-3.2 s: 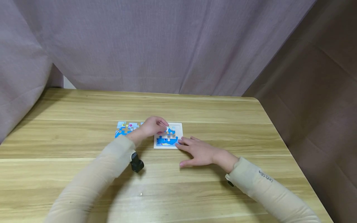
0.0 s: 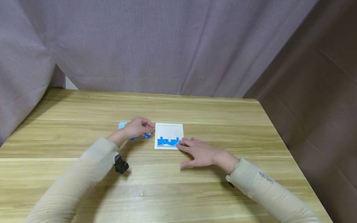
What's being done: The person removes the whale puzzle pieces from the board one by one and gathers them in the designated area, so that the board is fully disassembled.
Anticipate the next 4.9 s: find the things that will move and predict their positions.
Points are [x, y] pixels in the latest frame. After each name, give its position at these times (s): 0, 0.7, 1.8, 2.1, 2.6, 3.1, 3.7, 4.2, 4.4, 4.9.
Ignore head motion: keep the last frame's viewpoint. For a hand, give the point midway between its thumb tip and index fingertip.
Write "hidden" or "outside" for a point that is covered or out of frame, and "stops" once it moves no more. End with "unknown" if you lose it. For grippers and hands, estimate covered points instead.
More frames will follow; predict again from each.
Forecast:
blue whale head corner puzzle piece: [161, 142] [161, 142] [161, 142] [161, 142] [161, 142] [154, 138] [138, 138] [126, 139] [121, 142] [118, 144]
left hand: [160, 129] [169, 134] [169, 138] [169, 138] [169, 138] [161, 133] [145, 134] [133, 135] [129, 137] [126, 139]

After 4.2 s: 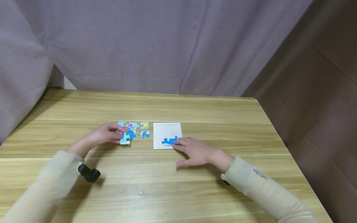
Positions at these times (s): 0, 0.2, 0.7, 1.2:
blue whale head corner puzzle piece: [126, 139] [121, 142] [117, 144] hidden
left hand: [132, 134] [128, 137] [125, 138] unknown

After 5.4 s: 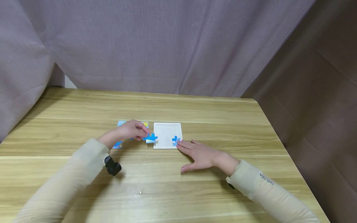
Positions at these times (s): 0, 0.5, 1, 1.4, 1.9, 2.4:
blue whale belly puzzle piece: [151, 139] [139, 140] [132, 144] stops
left hand: [155, 135] [144, 137] [138, 139] stops

